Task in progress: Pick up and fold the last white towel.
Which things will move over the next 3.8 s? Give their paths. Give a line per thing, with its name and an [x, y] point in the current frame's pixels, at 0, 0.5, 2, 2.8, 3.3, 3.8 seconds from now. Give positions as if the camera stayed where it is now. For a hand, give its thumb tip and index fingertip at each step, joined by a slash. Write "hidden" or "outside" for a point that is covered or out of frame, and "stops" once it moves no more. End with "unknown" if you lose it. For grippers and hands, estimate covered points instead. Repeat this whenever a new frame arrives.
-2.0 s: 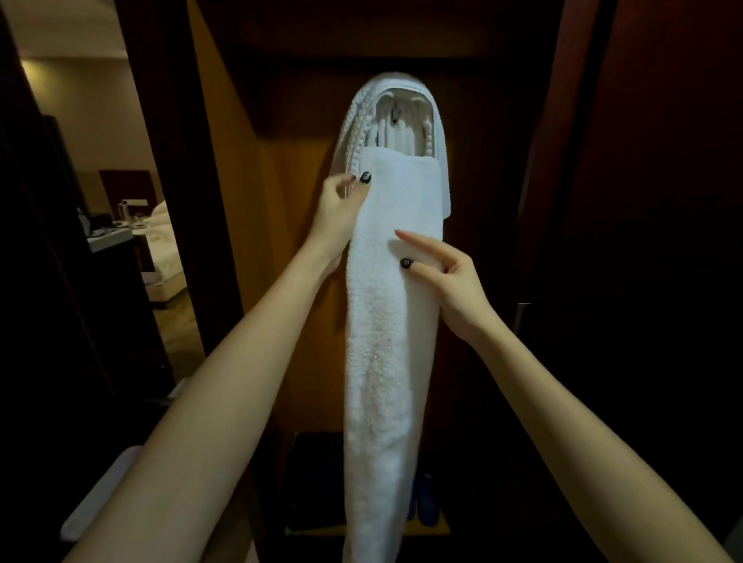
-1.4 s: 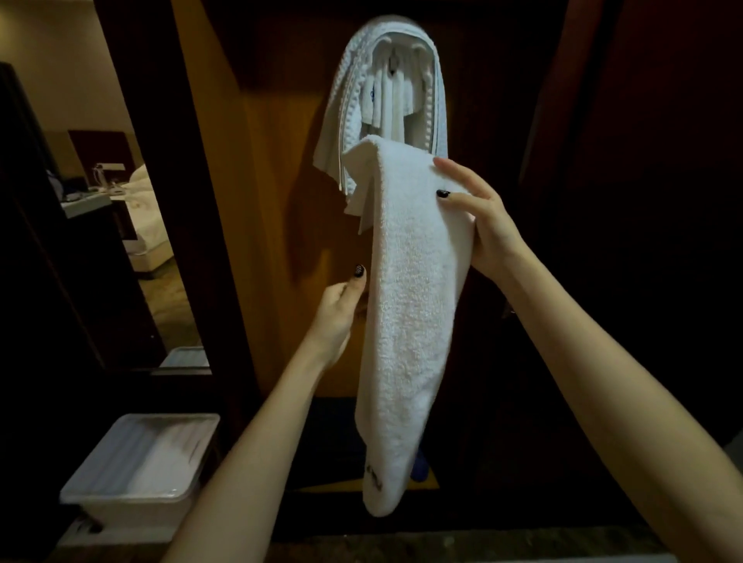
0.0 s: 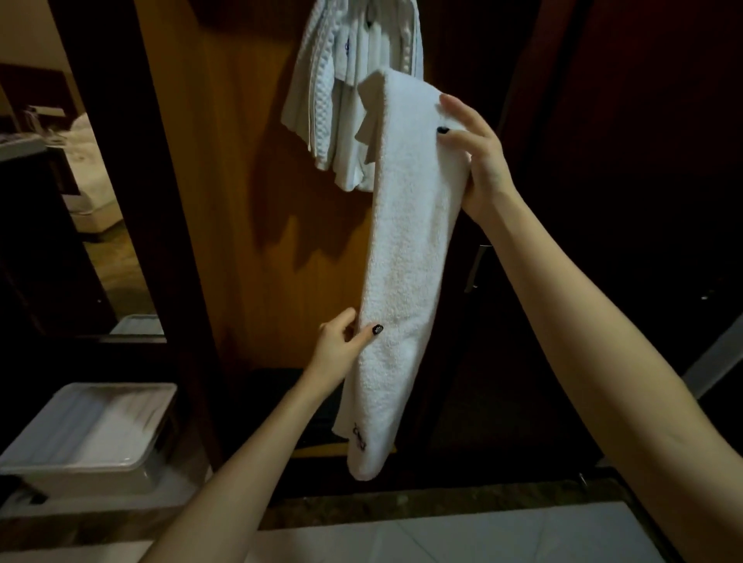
white towel with purple flower: [406, 250] [408, 299] [419, 283] [430, 277] [423, 270] [410, 251]
left hand: [380, 327]/[369, 334] [395, 311]/[401, 289] [386, 292]/[392, 292] [398, 278]/[400, 275] [368, 298]/[378, 299] [383, 295]/[363, 310]
right hand: [435, 141]/[435, 101] [451, 156]/[455, 131] [448, 219]/[447, 194] [477, 185]/[469, 173] [454, 181]/[453, 161] [443, 174]/[450, 150]

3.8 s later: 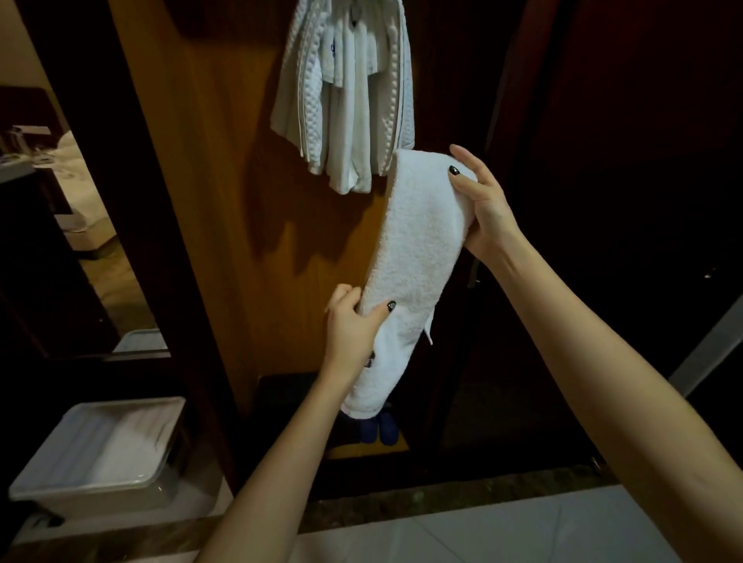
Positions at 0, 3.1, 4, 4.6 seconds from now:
white towel with purple flower: [413, 255] outside outside outside
left hand: [389, 301]/[370, 318] [257, 85]/[261, 89] outside [416, 115]/[411, 126]
right hand: [443, 175]/[448, 149] outside [420, 97]/[426, 96] [427, 94]/[438, 101]

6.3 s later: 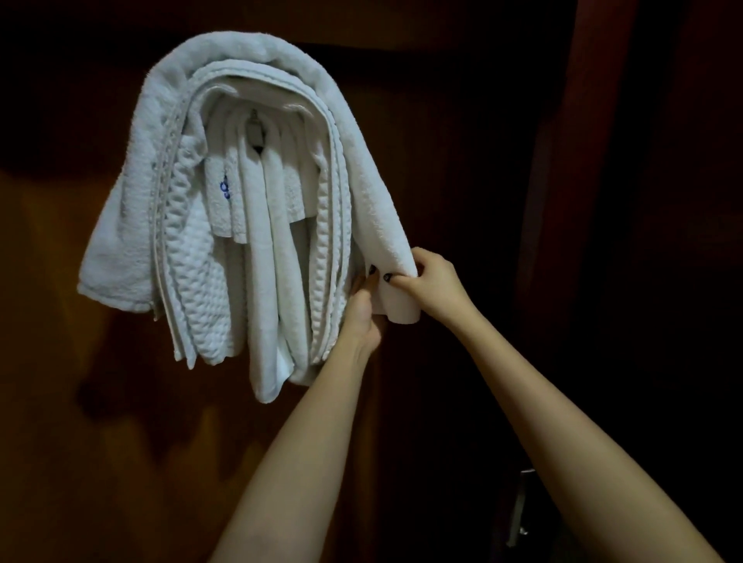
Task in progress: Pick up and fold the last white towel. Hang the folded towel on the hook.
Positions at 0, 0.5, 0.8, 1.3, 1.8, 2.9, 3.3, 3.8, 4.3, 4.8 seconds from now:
white towel with purple flower: [244, 46] [245, 48] [253, 52] [269, 59] [262, 59] hidden hidden hidden hidden hidden
left hand: [381, 272]/[385, 267] [353, 344]/[362, 337] [142, 242]/[125, 203] [118, 216]/[125, 232] [223, 276]/[180, 247] outside unknown
right hand: [389, 276]/[396, 267] [355, 304]/[361, 262] [348, 231]/[378, 185] [363, 161]/[350, 148] [311, 238]/[352, 185] outside unknown

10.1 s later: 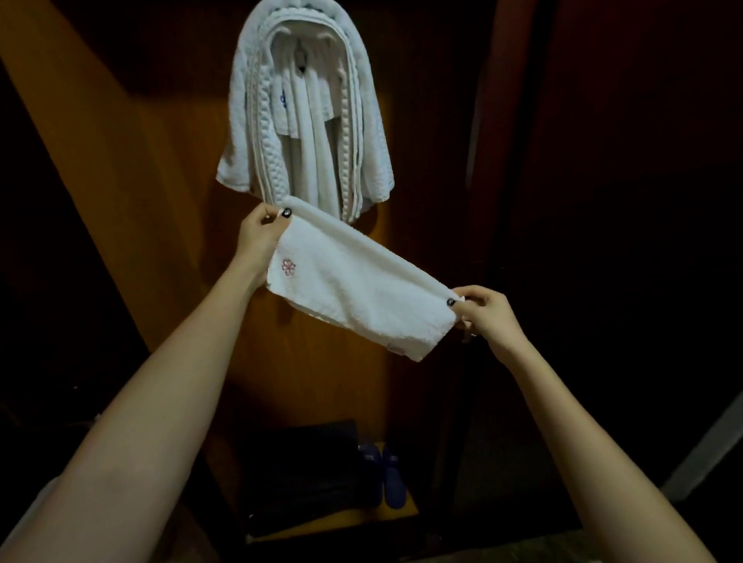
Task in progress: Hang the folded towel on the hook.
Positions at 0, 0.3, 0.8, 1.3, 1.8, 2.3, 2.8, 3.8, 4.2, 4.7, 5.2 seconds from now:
small white towel with red flower: [360, 282] [362, 276] [358, 316] [366, 333] [346, 330] [356, 352] [367, 350] [367, 303] [376, 295] [411, 280] [408, 287]
left hand: [289, 215]/[285, 224] [282, 219]/[280, 225] [372, 228]/[370, 232] [322, 271]/[316, 276] [324, 259]/[316, 249] [336, 272]/[325, 269] [348, 254]/[343, 250] [365, 262]/[365, 251] [359, 260]/[348, 259] [391, 352]/[387, 311] [373, 368]/[368, 349]
right hand: [450, 303]/[446, 299] [462, 295]/[453, 289] [385, 244]/[381, 238] [388, 248]/[388, 246] [382, 257]/[399, 259] [381, 296]/[375, 285] [358, 269]/[371, 267] [390, 196]/[402, 163] [384, 236]/[375, 208] [415, 207]/[410, 185] [432, 225]/[430, 205]

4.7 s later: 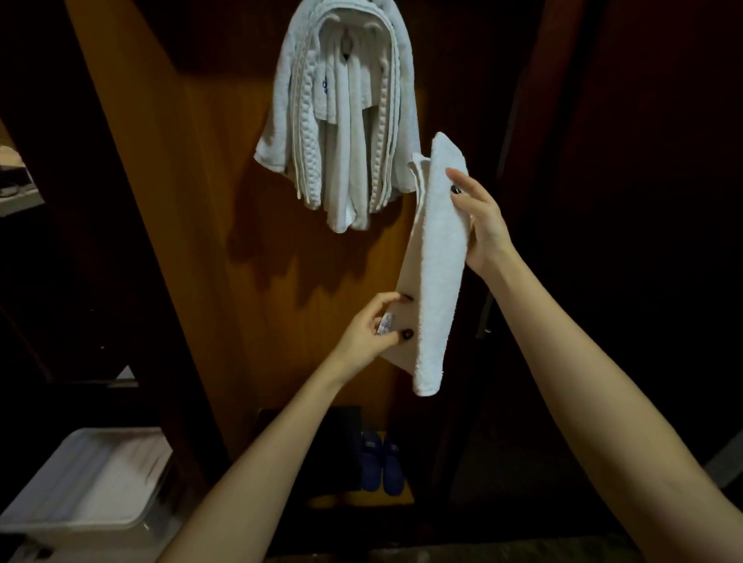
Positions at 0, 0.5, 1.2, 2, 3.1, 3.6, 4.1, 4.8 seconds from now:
small white towel with red flower: [435, 267] [431, 274] [436, 271] [432, 266] [424, 234] [364, 182] [344, 19] outside
left hand: [410, 334]/[409, 295] [390, 349]/[386, 330] [394, 346]/[389, 341] [389, 332]/[378, 336] [370, 315]/[365, 309] [269, 198]/[283, 182] [253, 10]/outside [276, 4]/[283, 2]
right hand: [446, 197]/[443, 175] [460, 216]/[460, 196] [457, 207]/[455, 186] [457, 197]/[458, 179] [455, 176]/[462, 158] [454, 149]/[452, 137] [441, 16]/[438, 10] [407, 15]/[407, 16]

